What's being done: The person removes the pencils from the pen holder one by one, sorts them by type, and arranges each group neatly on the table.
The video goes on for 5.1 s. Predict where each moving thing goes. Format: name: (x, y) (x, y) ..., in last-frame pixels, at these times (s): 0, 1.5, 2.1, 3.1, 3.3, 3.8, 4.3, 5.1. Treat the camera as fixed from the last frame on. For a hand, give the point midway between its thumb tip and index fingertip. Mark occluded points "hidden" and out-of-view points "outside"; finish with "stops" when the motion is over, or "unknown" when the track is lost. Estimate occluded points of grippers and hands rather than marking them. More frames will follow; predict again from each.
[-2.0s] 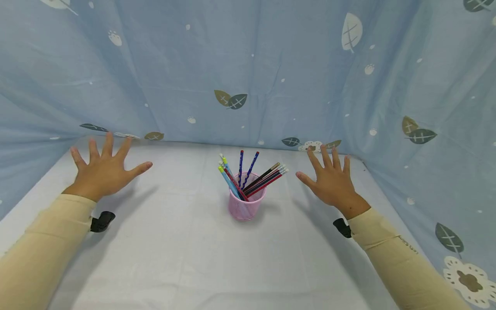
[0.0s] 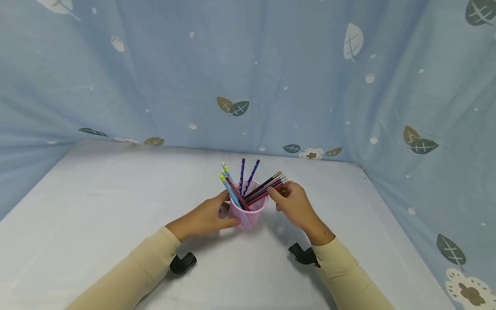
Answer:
red striped pencil: (264, 194) (265, 193) (266, 191) (278, 187) (283, 185) (281, 186) (296, 178) (306, 176)
right hand: (266, 191) (264, 191) (268, 191) (278, 187) (282, 185) (284, 180) (301, 169) (314, 159)

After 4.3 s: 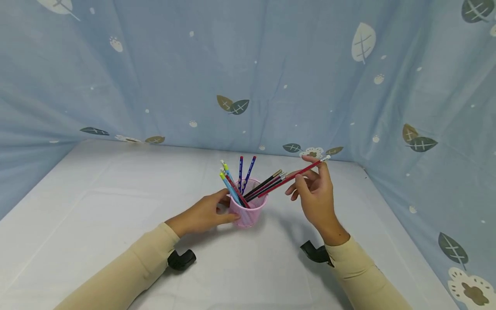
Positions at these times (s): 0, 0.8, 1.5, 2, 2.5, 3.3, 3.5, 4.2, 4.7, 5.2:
red striped pencil: (295, 177) (303, 174) (299, 178) (293, 185) (290, 188) (283, 197) (281, 200) (278, 206) (277, 211) (278, 214)
right hand: (300, 166) (313, 157) (305, 160) (297, 165) (294, 169) (284, 179) (281, 181) (276, 189) (276, 192) (276, 196)

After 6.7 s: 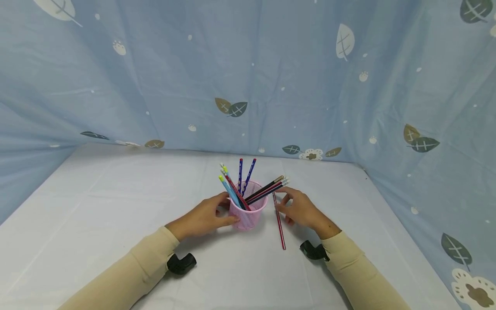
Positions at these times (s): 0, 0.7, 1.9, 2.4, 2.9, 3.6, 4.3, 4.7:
red striped pencil: (263, 194) (263, 194) (265, 192) (267, 190) (272, 187) (283, 179) (305, 171) (312, 171)
right hand: (273, 200) (282, 185) (279, 185) (282, 182) (289, 177) (308, 168) (336, 163) (347, 162)

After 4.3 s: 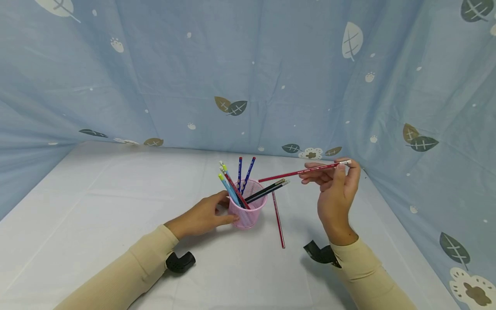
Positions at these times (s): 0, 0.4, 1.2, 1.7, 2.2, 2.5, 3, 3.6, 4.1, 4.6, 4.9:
red striped pencil: (305, 171) (312, 170) (305, 178) (299, 189) (295, 190) (292, 194) (288, 199) (285, 202) (282, 210) (281, 214) (281, 215)
right hand: (336, 163) (347, 161) (324, 158) (305, 160) (299, 162) (292, 166) (286, 175) (281, 181) (278, 190) (277, 195) (275, 197)

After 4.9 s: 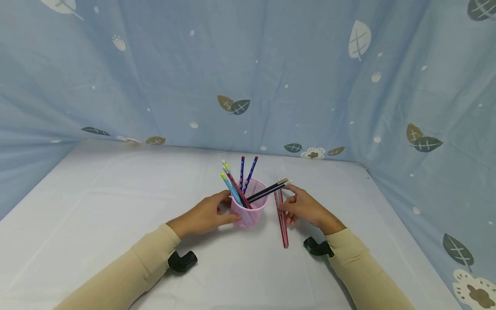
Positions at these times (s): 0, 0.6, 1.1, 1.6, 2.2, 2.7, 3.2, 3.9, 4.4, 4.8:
dark blue pencil: (267, 192) (267, 192) (267, 192) (267, 192) (267, 192) (267, 192) (267, 192) (268, 193) (273, 188) (278, 182)
right hand: (277, 197) (276, 199) (275, 201) (276, 200) (276, 200) (273, 202) (271, 198) (274, 196) (281, 190) (287, 182)

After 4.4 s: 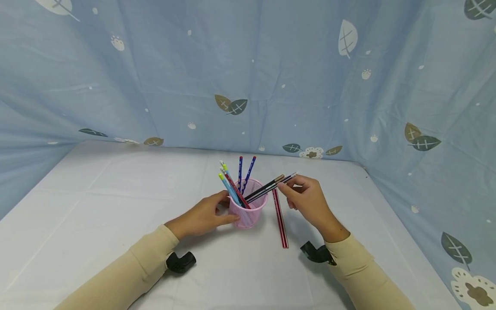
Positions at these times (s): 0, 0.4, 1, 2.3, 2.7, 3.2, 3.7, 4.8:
dark blue pencil: (271, 188) (276, 182) (297, 178) (302, 191) (293, 202) (290, 208) (287, 212) (283, 216)
right hand: (279, 190) (285, 181) (311, 167) (303, 169) (290, 184) (285, 191) (282, 195) (276, 197)

